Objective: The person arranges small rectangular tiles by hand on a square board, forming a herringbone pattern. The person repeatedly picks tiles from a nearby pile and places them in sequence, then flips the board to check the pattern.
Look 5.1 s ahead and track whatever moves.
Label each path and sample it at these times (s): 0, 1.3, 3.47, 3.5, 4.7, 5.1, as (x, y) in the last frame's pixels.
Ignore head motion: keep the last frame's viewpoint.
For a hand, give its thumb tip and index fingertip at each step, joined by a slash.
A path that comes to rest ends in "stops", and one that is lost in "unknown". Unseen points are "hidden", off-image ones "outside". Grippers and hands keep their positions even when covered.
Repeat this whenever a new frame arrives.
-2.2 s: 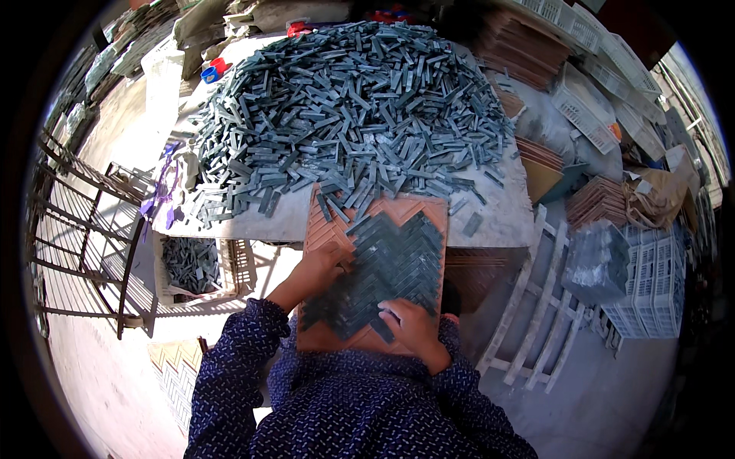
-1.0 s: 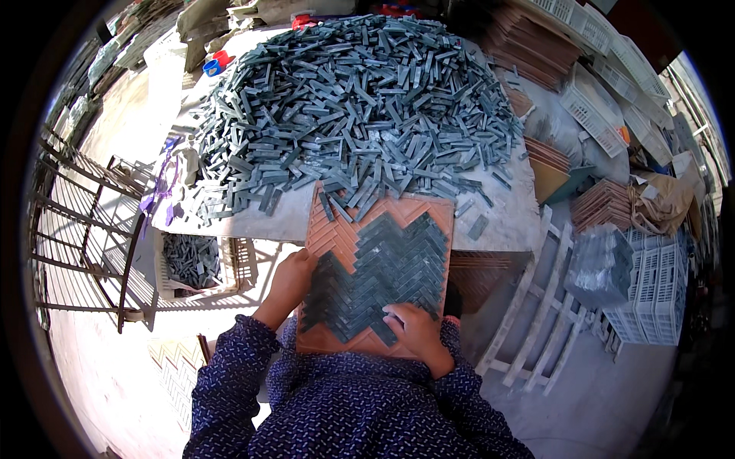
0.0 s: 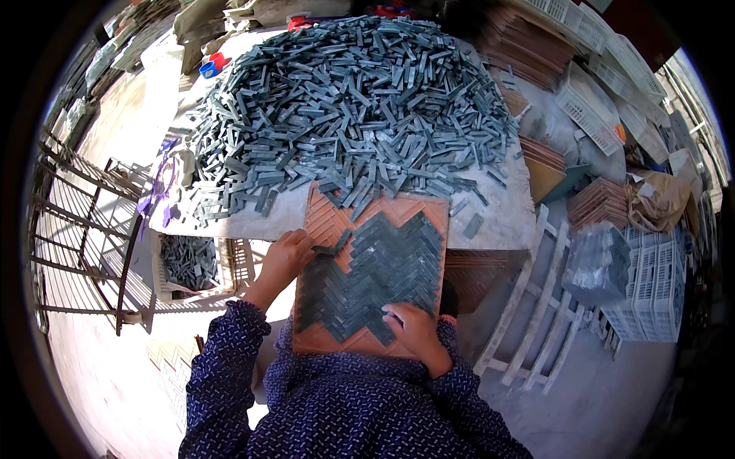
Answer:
left hand: (311, 254)/(310, 246) (317, 258)/(313, 249) (288, 292)/(288, 289) stops
right hand: (386, 318)/(387, 307) (341, 253)/(340, 240) (361, 248)/(358, 236) (361, 248)/(358, 236) (347, 251)/(337, 232) (356, 258)/(344, 236)

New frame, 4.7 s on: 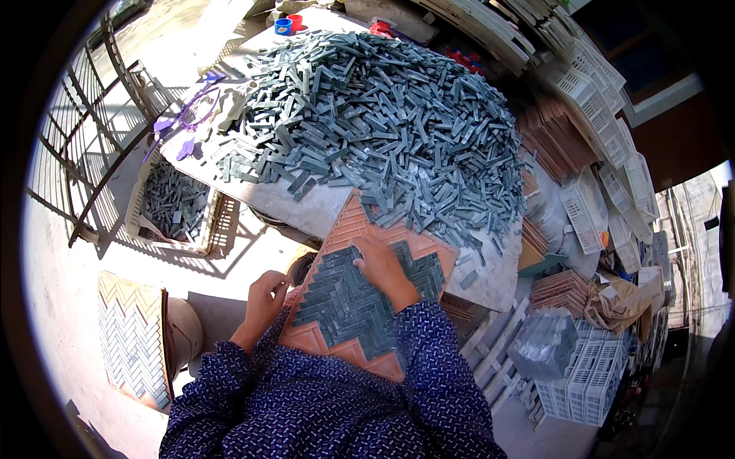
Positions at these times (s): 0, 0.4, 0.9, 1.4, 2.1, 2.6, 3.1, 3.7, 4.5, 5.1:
small gray-green tile: hidden hidden (399, 204) (401, 249) (348, 263) (333, 242) hidden hidden hidden hidden
small gray-green tile: hidden hidden hidden hidden hidden hidden (360, 203) (334, 230) hidden hidden
small gray-green tile: hidden hidden hidden hidden hidden hidden hidden hidden (361, 201) (337, 224)
left hand: (286, 284)/(289, 281) (287, 286)/(288, 283) (296, 290)/(298, 288) (354, 256)/(358, 249) (349, 260)/(352, 258) (327, 246)/(329, 240) (348, 213)/(355, 209) (327, 237)/(331, 229) (356, 205)/(352, 194) (324, 225)/(327, 219)
right hand: (356, 263)/(354, 242) (361, 272)/(359, 248) (392, 204)/(405, 193) (404, 259)/(405, 253) (356, 276)/(352, 268) (368, 309)/(365, 302) (384, 318)/(381, 310) (378, 322)/(375, 314) (386, 325)/(383, 317) (380, 325)/(378, 317)

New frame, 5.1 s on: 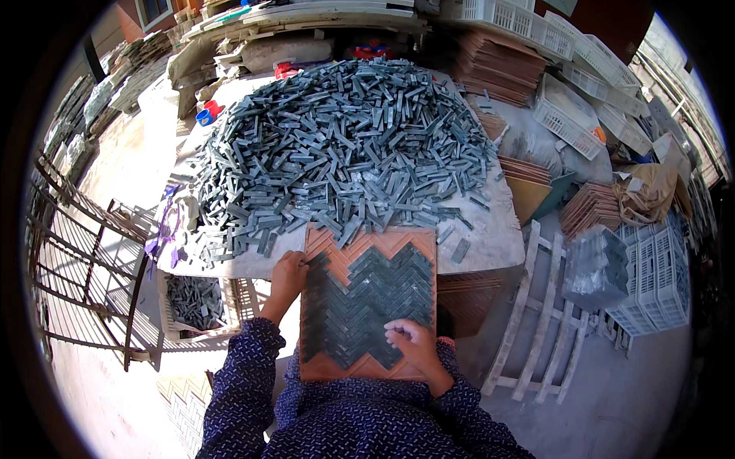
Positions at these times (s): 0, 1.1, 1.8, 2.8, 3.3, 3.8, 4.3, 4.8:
small gray-green tile: hidden hidden hidden hidden hidden (358, 243) (358, 231) (347, 254)
left hand: (306, 266)/(305, 260) (305, 259)/(303, 251) (313, 252)/(312, 249) (334, 291)/(321, 265) (346, 293)/(327, 267) (347, 292)/(336, 266) stops
right hand: (388, 333)/(385, 326) (395, 335)/(392, 328) (393, 336)/(391, 329) (333, 264)/(338, 252) (344, 267)/(338, 251) (353, 249)/(352, 240) (349, 240)/(359, 237) (349, 260)/(351, 252)

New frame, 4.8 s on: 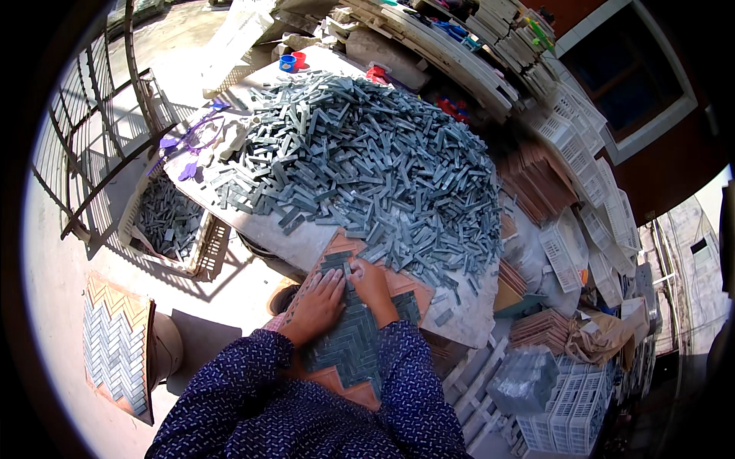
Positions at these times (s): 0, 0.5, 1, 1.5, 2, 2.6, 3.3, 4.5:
right hand: (347, 276)/(351, 269) (351, 274)/(350, 276) (361, 260)/(365, 250) (363, 256)/(361, 247) (359, 254)/(364, 249) (352, 267)/(356, 264) (373, 256)/(373, 245) (368, 269)/(378, 269)

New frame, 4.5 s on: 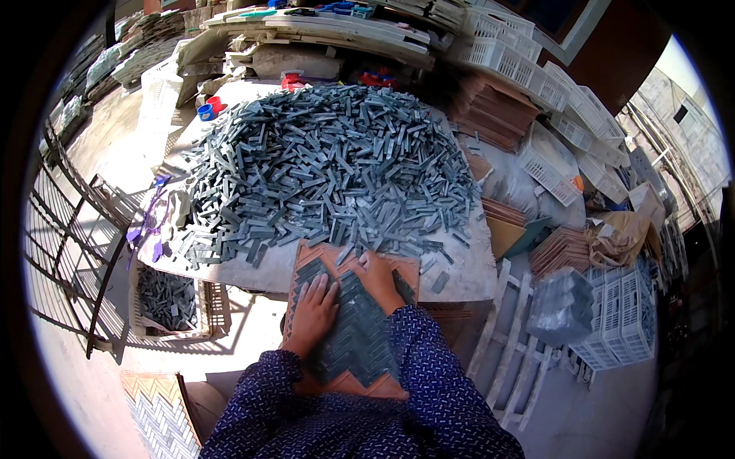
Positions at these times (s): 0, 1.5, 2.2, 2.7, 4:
left hand: (335, 306)/(334, 283) (335, 310)/(336, 286) (329, 285)/(330, 266) (303, 233)/(304, 214) (332, 304)/(334, 275)
right hand: (351, 265)/(360, 262) (312, 252)/(307, 240) (407, 285)/(405, 277) (428, 339)/(426, 334) (336, 303)/(346, 276)

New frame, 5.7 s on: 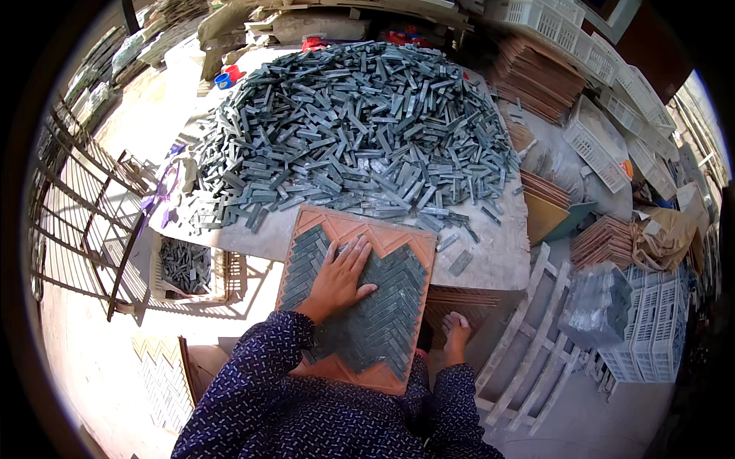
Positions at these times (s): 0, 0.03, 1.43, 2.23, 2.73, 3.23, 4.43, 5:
empty orange herringbone mold board: hidden hidden (458, 323) (498, 354) (543, 388) (545, 373) (522, 261) (463, 339)
left hand: (380, 287)/(373, 243) (383, 287)/(376, 243) (378, 281)/(373, 240) (388, 279)/(384, 239) (438, 336)/(456, 288) (521, 320)/(506, 320) (370, 269)/(387, 265) (366, 353)/(364, 298)
right hand: (460, 315)/(454, 313) (459, 312)/(452, 310) (434, 315)/(443, 322) (519, 373)/(522, 373) (555, 440)/(557, 431) (579, 447)/(578, 430) (572, 414)/(566, 349) (545, 386)/(540, 350)

